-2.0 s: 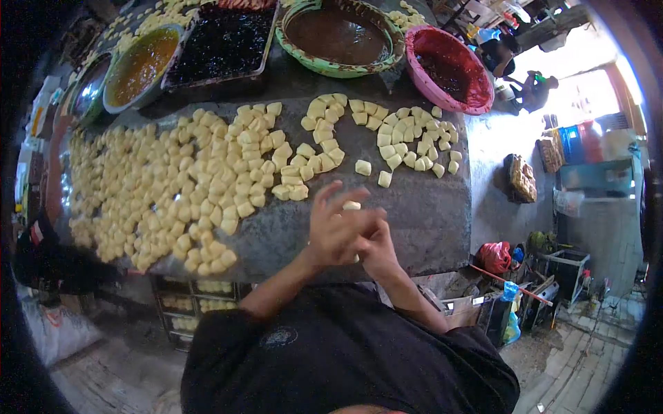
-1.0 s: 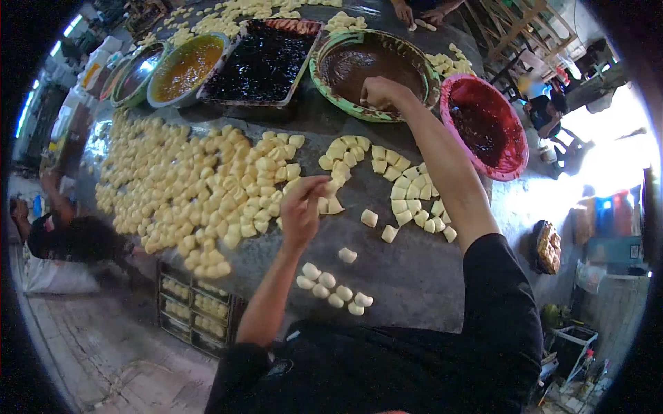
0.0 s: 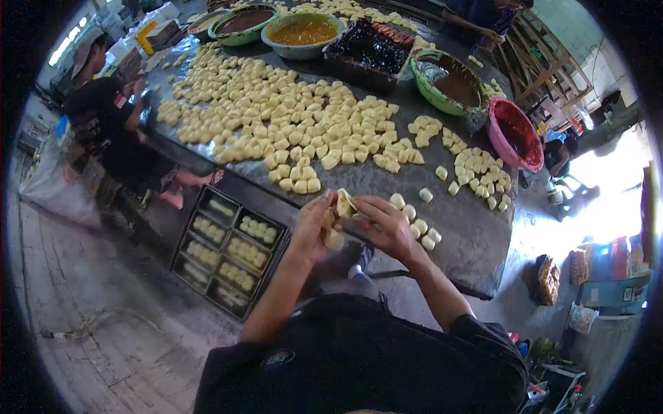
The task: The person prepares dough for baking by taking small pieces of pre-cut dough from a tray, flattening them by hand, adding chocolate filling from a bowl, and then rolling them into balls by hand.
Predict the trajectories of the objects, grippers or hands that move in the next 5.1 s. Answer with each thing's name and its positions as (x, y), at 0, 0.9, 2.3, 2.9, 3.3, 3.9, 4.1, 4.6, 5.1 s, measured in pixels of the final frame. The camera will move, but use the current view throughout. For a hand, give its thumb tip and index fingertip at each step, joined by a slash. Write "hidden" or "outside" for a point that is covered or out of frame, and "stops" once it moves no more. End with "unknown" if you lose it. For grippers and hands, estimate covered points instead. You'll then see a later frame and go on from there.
small pale dough piece: (345, 204) (395, 224) (426, 196) stops
small pale dough piece: (334, 239) (349, 236) hidden (402, 184) (429, 140) (456, 94) (440, 91) (431, 99) (332, 234)
small pale dough piece: hidden hidden hidden hidden (358, 202) (354, 205) (357, 200) (414, 142) (315, 261)
left hand: (332, 198)/(340, 196) (384, 241)/(382, 225) (418, 169)/(413, 151) (381, 185)/(378, 160) (440, 254)/(452, 232) (367, 208)/(367, 190) (365, 192)/(364, 188) (412, 137)/(410, 131) (318, 240)/(325, 232)
right hand: (365, 219)/(357, 201) (408, 226)/(416, 214) (439, 190)/(439, 182) (404, 187)/(408, 181) (415, 245)/(418, 231) (458, 92)/(456, 88) (445, 92)/(439, 89) (441, 98)/(435, 98) (348, 252)/(343, 233)

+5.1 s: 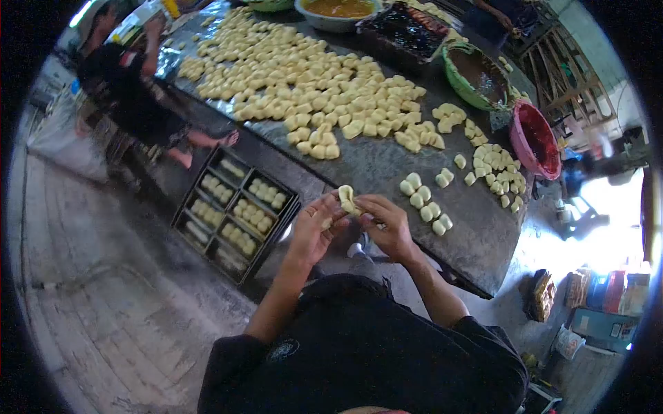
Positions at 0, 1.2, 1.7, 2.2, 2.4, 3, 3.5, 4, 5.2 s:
small pale dough piece: (347, 200) (336, 254) (429, 212) (453, 189) stops
small pale dough piece: (326, 223) (299, 264) (388, 215) (439, 184) (452, 175) (432, 244) (504, 104) (468, 77) (376, 280)
small pale dough piece: hidden hidden hidden hidden hidden hidden (417, 135) (409, 117) hidden
left hand: (333, 201)/(341, 195) (323, 249)/(318, 239) (434, 204)/(437, 193) (440, 157)/(451, 148) (468, 170)/(452, 144) (447, 268)/(469, 240) (418, 149)/(424, 142) (390, 84)/(398, 88) (362, 283)/(371, 274)
right hand: (362, 219)/(359, 198) (324, 282)/(334, 264) (444, 204)/(445, 202) (461, 198)/(464, 188) (446, 190)/(445, 183) (455, 246)/(442, 231) (503, 108)/(501, 104) (473, 83)/(462, 80) (389, 279)/(381, 278)

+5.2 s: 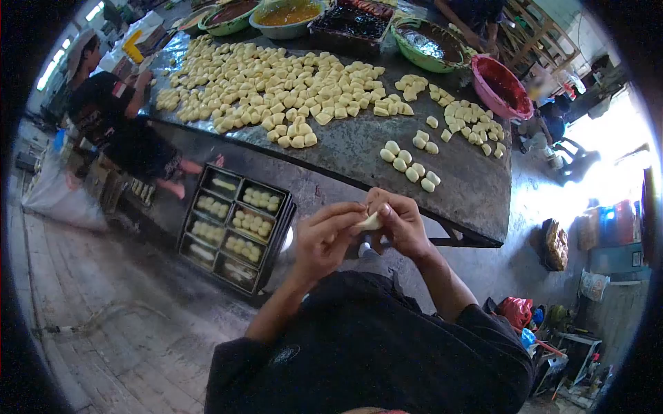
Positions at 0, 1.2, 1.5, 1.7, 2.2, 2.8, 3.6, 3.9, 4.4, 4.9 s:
small pale dough piece: (370, 220) (425, 149) (444, 149) (437, 139) stops
small pale dough piece: hidden (407, 152) (412, 144) (414, 140) (382, 141) (381, 160) (438, 131) (466, 118) (423, 59) (418, 53)
small pale dough piece: hidden hidden hidden hidden hidden hidden (366, 132) (366, 132) (371, 132) (395, 93)
left hand: (357, 225)/(361, 212) (435, 131)/(433, 130) (444, 145)/(446, 138) (432, 131)/(427, 116) (383, 108)/(389, 107) (369, 166)/(374, 150) (474, 130)/(478, 111) (487, 110)/(494, 85) (374, 124)/(370, 122) (394, 77)/(394, 73)
right hand: (380, 213)/(374, 218) (433, 147)/(434, 147) (452, 143)/(446, 140) (444, 138)/(443, 132) (434, 147)/(437, 133) (393, 149)/(395, 148) (451, 120)/(447, 114) (480, 104)/(473, 96) (428, 56)/(423, 56) (426, 51)/(420, 48)

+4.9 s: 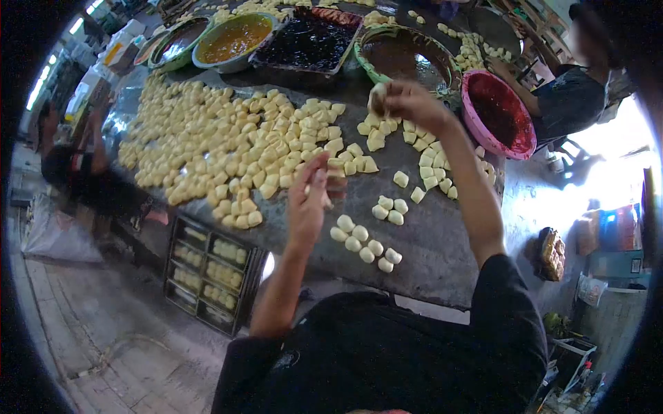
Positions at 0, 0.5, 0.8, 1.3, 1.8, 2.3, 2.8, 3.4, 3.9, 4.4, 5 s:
small pale dough piece: (377, 99) (295, 273) (289, 337) (305, 347) (367, 286) (412, 229) (410, 222) stops
small pale dough piece: (325, 197) (259, 299) (259, 328) (261, 379) (329, 309) (385, 241) (374, 265) (335, 367) (441, 102) (394, 72) (345, 131)
small pale dough piece: hidden hidden hidden hidden hidden hidden hidden hidden (342, 165) (300, 157) (292, 188)
left hand: (323, 172)/(328, 157) (272, 291)/(280, 276) (265, 360)/(270, 354) (291, 376)/(291, 378) (363, 292)/(362, 286) (402, 238)/(410, 215) (347, 275)/(349, 211) (349, 394)/(370, 376) (346, 175)/(343, 164) (287, 155)/(295, 152) (287, 196)/(300, 190)
right hand: (384, 104)/(376, 99) (297, 302)/(291, 288) (283, 345)/(281, 345) (303, 349)/(300, 345) (374, 300)/(376, 294) (419, 241)/(419, 227) (379, 272)/(380, 258) (378, 381)/(356, 350) (440, 106)/(439, 102) (397, 80)/(388, 79) (355, 133)/(347, 123)

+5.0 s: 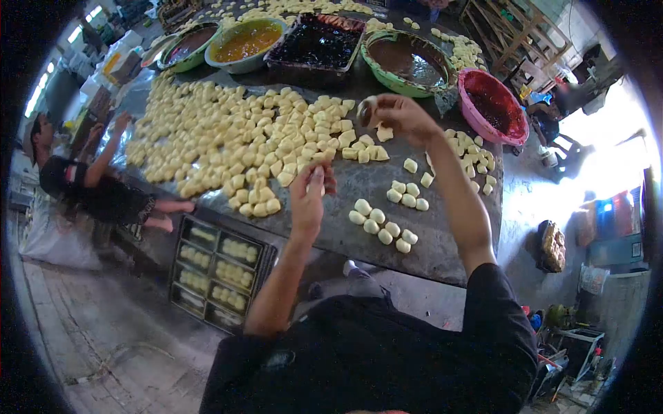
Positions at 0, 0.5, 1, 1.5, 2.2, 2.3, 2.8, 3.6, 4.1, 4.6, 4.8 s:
small pale dough piece: (367, 112) (403, 73) (376, 176) (339, 271) (351, 335) (359, 319) (414, 248) (433, 212) (426, 195) stops
small pale dough piece: (322, 160) (303, 204) hidden hidden hidden (335, 327) (381, 269) (420, 209) (406, 231) (397, 289) (390, 322)
left hand: (319, 167)/(329, 163) (302, 195)/(308, 190) (355, 169)/(364, 167) (317, 269)/(326, 268) (341, 342)/(344, 334) (363, 318)/(363, 303) (413, 254)/(420, 249) (438, 211)/(440, 195) (406, 197)/(393, 184) (404, 325)/(410, 295) (405, 341)/(427, 313)
right hand: (375, 114)/(367, 107) (404, 74)/(404, 77) (400, 178)/(384, 168) (348, 296)/(348, 266) (361, 341)/(360, 332) (371, 341)/(374, 330) (425, 240)/(421, 236) (445, 212)/(439, 203) (400, 238)/(402, 219) (376, 299)/(378, 288) (437, 324)/(402, 311)

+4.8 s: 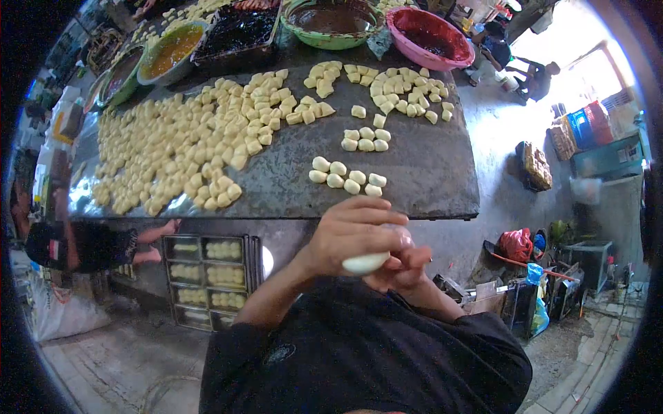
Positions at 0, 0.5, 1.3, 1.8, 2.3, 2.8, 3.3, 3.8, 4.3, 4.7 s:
small pale dough piece: (366, 262) (367, 24) (300, 35) (255, 236) (271, 323) (323, 248) (385, 155) (400, 135) stops
small pale dough piece: hidden (308, 98) (263, 110) (251, 267) (244, 342) hidden hidden hidden (347, 181) hidden
left hand: (391, 279)/(403, 240) (331, 107)/(331, 103) (265, 91)/(271, 85) (233, 243)/(245, 235) (265, 325)/(259, 320) (326, 262)/(323, 259) (380, 152)/(379, 149) (382, 140)/(384, 121) (313, 163)/(310, 133) (369, 290)/(365, 251)
right hand: (420, 250)/(376, 247) (368, 25)/(366, 22) (309, 34)/(301, 34) (278, 244)/(261, 230) (258, 319)/(263, 311) (324, 226)/(325, 227) (391, 153)/(390, 150) (409, 141)/(406, 133) (352, 180)/(349, 171) (342, 269)/(329, 254)

